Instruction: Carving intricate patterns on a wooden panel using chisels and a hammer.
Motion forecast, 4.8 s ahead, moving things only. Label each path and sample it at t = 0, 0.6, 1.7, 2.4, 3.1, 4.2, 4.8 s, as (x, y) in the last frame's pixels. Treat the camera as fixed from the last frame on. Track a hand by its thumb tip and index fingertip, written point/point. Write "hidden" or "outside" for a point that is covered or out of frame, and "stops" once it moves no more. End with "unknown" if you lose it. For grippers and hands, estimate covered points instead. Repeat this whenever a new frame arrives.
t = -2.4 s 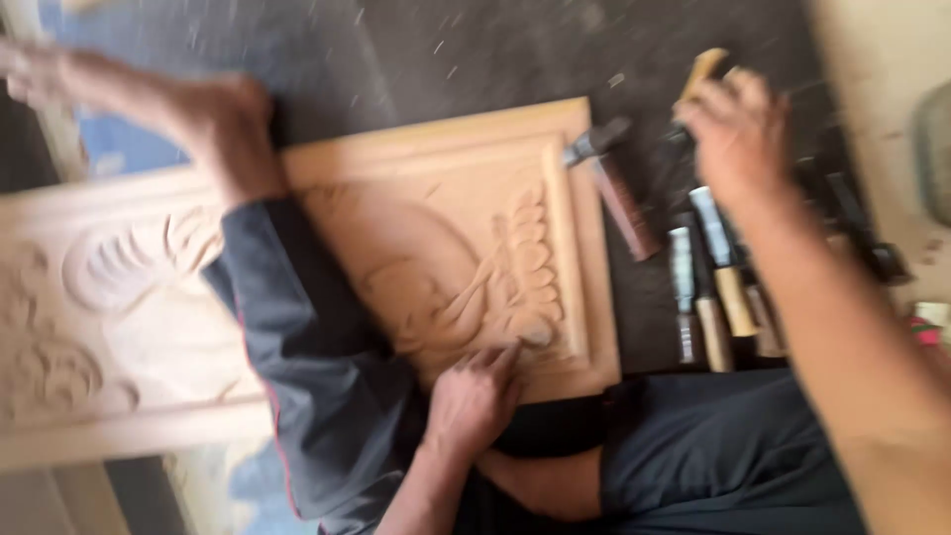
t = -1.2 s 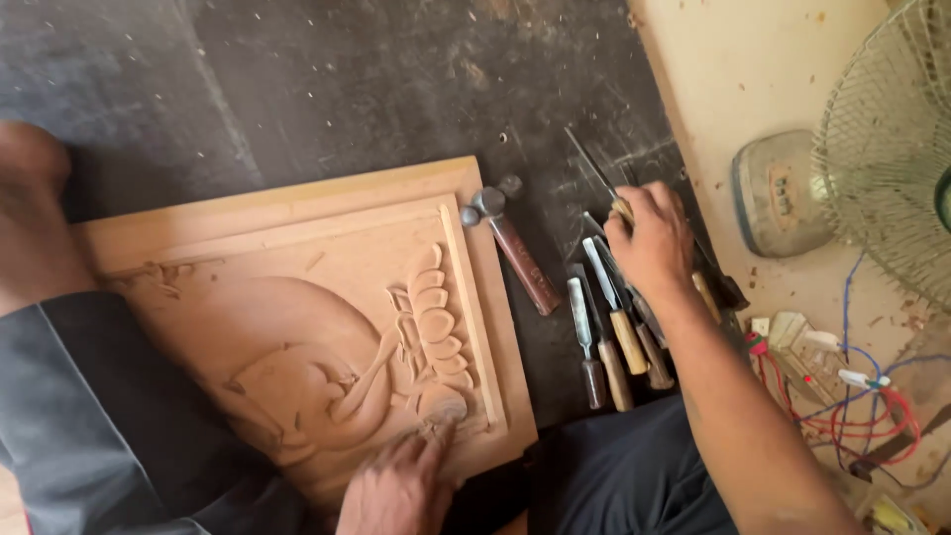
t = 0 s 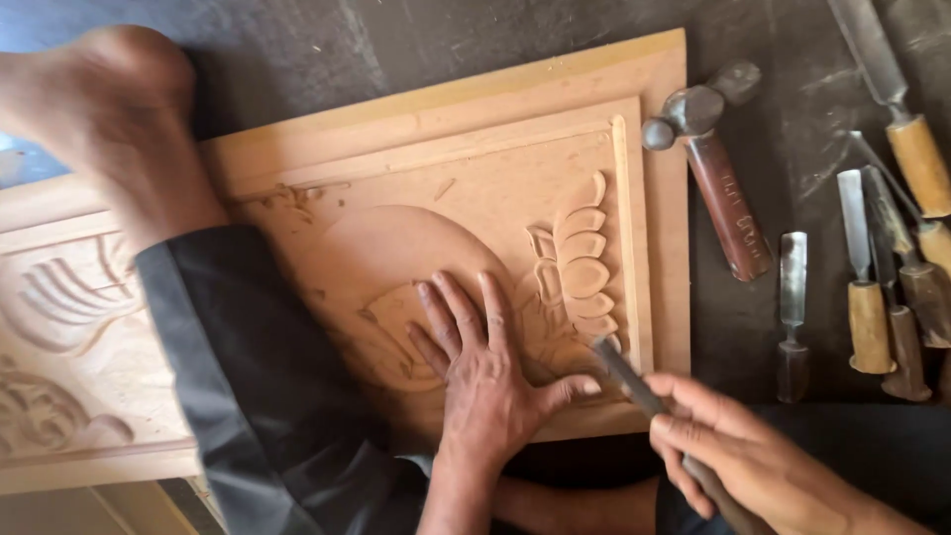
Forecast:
long chisel with brown wooden handle: (684, 446) (672, 427) (680, 431) (668, 430) (682, 429) (699, 434) (715, 419)
left hand: (597, 385)/(477, 270) (602, 376)/(482, 266) (603, 378)/(479, 271) (596, 369)/(484, 268) (600, 372)/(484, 267) (590, 368)/(489, 275) (588, 367)/(486, 271)
right hand: (662, 410)/(635, 392) (647, 398)/(622, 370) (649, 404)/(622, 373) (637, 401)/(609, 364) (641, 395)/(612, 366) (630, 388)/(604, 357) (633, 377)/(604, 356)

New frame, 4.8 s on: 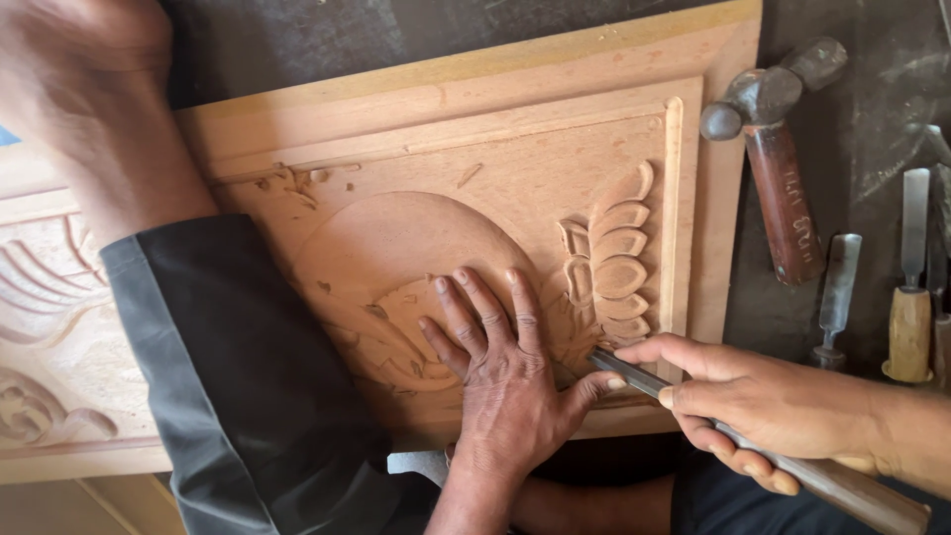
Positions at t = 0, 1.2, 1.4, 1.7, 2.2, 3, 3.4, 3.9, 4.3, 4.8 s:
long chisel with brown wooden handle: (755, 441) (746, 397) (745, 393) (780, 454) (759, 416) (704, 449) (670, 444) (648, 432) stops
left hand: (616, 379)/(507, 271) (610, 369)/(507, 266) (618, 388)/(509, 267) (610, 344)/(495, 259) (573, 395)/(541, 351) (599, 383)/(474, 305) (610, 388)/(468, 295) (627, 375)/(486, 265) (627, 368)/(485, 264) (626, 365)/(483, 261)
right hand: (666, 391)/(629, 361) (652, 379)/(612, 347) (661, 390)/(621, 348) (745, 409)/(702, 340) (737, 377)/(674, 348) (668, 399)/(631, 365) (659, 406)/(619, 378) (648, 411)/(629, 349) (642, 408)/(625, 345) (639, 409)/(618, 348)

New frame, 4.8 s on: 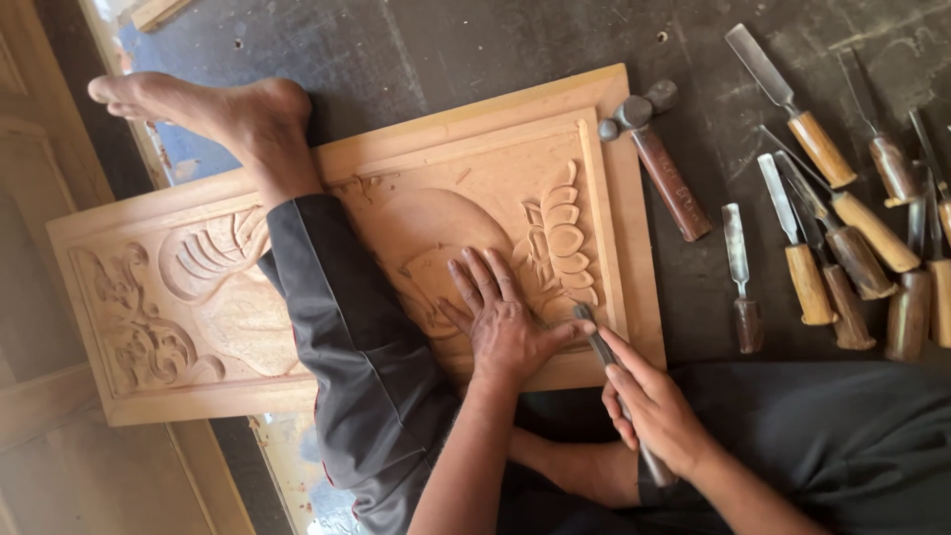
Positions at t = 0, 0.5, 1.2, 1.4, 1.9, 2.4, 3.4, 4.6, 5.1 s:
long chisel with brown wooden handle: (623, 394) (624, 393) (627, 383) (624, 375) (632, 371) (640, 376) (643, 367) (648, 353) (643, 345)
left hand: (593, 330)/(485, 249) (591, 328)/(489, 251) (587, 320)/(486, 246) (584, 318)/(488, 246) (582, 314)/(488, 246) (586, 316)/(485, 247) (585, 315)/(488, 248) (578, 315)/(486, 251) (582, 341)/(487, 252)
right hand: (606, 369)/(592, 326) (603, 366)/(589, 321) (604, 356)/(588, 312) (601, 355)/(583, 312) (602, 345)/(578, 303) (606, 344)/(586, 308) (603, 339)/(582, 305) (605, 332)/(576, 303) (611, 333)/(579, 298)

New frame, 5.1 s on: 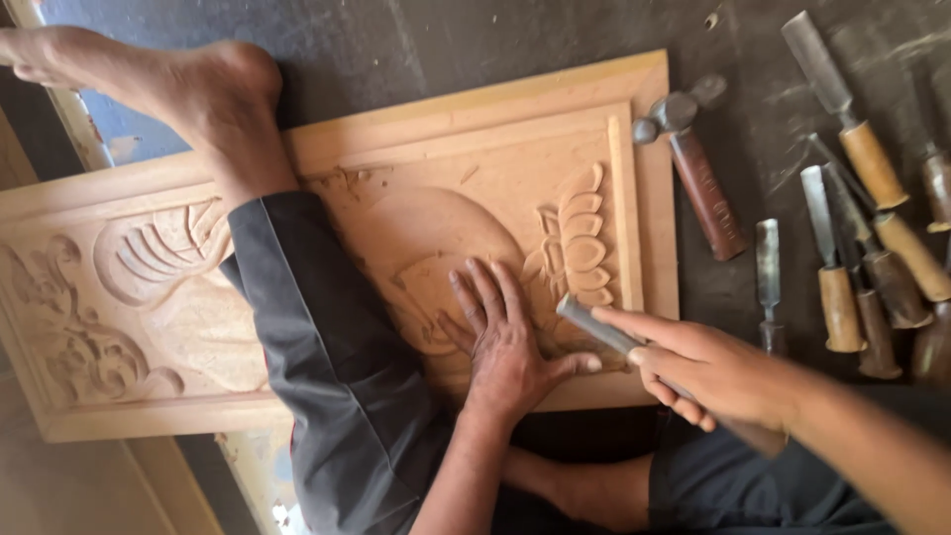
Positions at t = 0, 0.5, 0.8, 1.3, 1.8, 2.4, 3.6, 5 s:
long chisel with brown wooden handle: (669, 373) (672, 401) (678, 388) (679, 382) (681, 366) (682, 367) (663, 385) (655, 376)
left hand: (599, 363)/(494, 262) (596, 345)/(489, 262) (594, 340)/(489, 262) (590, 339)/(490, 261) (587, 335)/(490, 262) (595, 352)/(493, 258) (595, 334)/(491, 256) (583, 330)/(488, 256)

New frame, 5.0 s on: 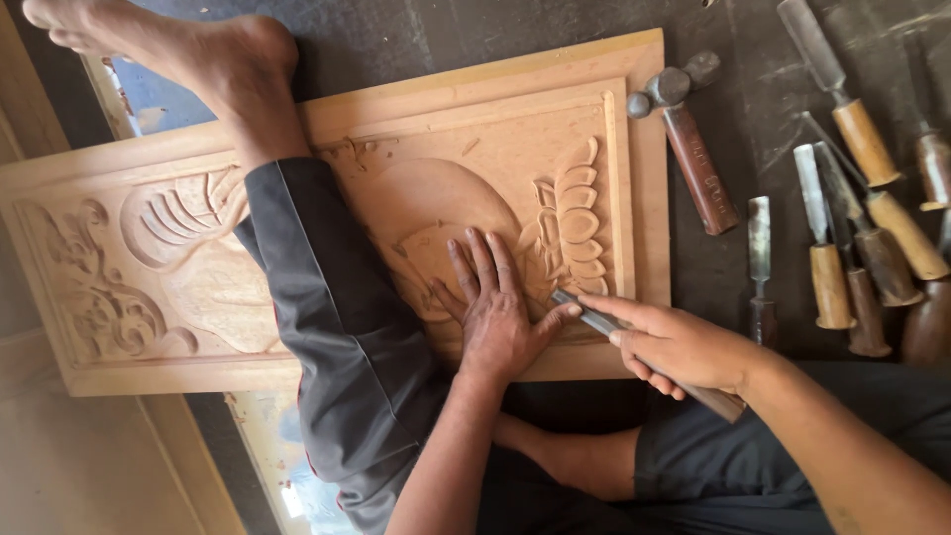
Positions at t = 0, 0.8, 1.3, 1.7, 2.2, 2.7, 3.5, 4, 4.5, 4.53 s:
long chisel with brown wooden handle: (646, 354) (655, 362) (653, 353) (653, 352) (655, 343) (653, 341) (683, 339) (655, 346) (648, 338) (648, 337)
left hand: (578, 309)/(488, 236) (603, 310)/(481, 236) (605, 303)/(483, 234) (601, 301)/(484, 231) (594, 296)/(482, 229) (589, 295)/(483, 230) (589, 323)/(484, 232) (598, 302)/(484, 231) stops
right hand: (614, 338)/(579, 296) (635, 337)/(622, 290) (637, 335)/(617, 291) (634, 330)/(610, 288) (632, 328)/(601, 285) (628, 326)/(596, 285) (659, 326)/(634, 269) (632, 336)/(612, 291) (626, 327)/(599, 285) (627, 329)/(600, 286)

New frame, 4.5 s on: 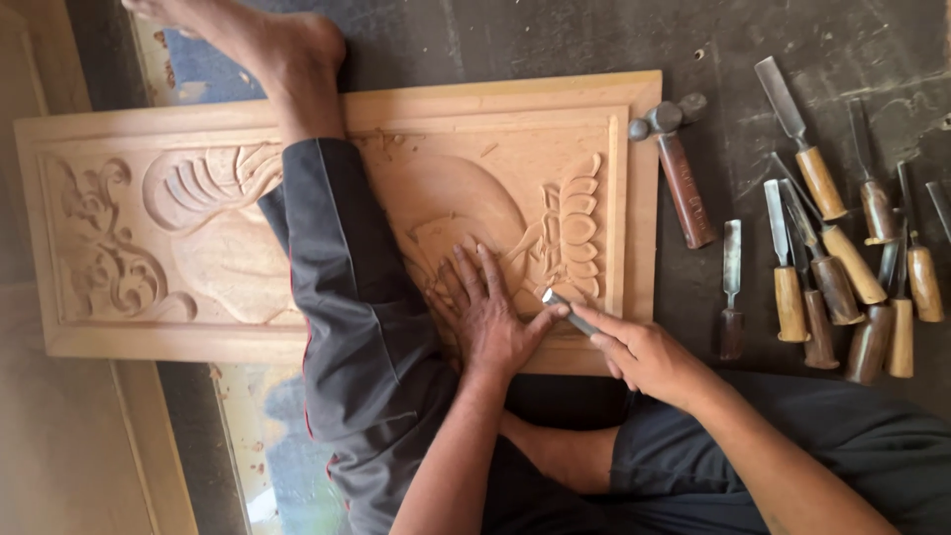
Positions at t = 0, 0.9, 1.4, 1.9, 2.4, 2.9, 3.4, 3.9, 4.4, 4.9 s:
long chisel with brown wooden handle: (617, 348) (625, 330) (656, 376) (611, 394) (605, 387) (623, 376) (601, 369) (593, 372) (587, 375) (579, 368)
carved wooden panel: (339, 227) (339, 227) (339, 227) (319, 228) (323, 230) (363, 218) stops
left hand: (570, 311)/(479, 242) (572, 315)/(482, 243) (545, 371)/(543, 344) (548, 370)/(548, 318) (548, 321)/(522, 229) (552, 316)/(549, 210) (566, 324)/(581, 213) (563, 328)/(586, 216) (561, 326)/(586, 219) (556, 325)/(584, 217)
right hand: (599, 338)/(576, 300) (608, 332)/(588, 294) (647, 355)/(643, 303) (602, 380)/(591, 344) (595, 376)/(593, 320) (603, 351)/(590, 310) (583, 355)/(572, 309) (575, 358)/(569, 310) (569, 359)/(567, 314) (564, 356)/(565, 311)

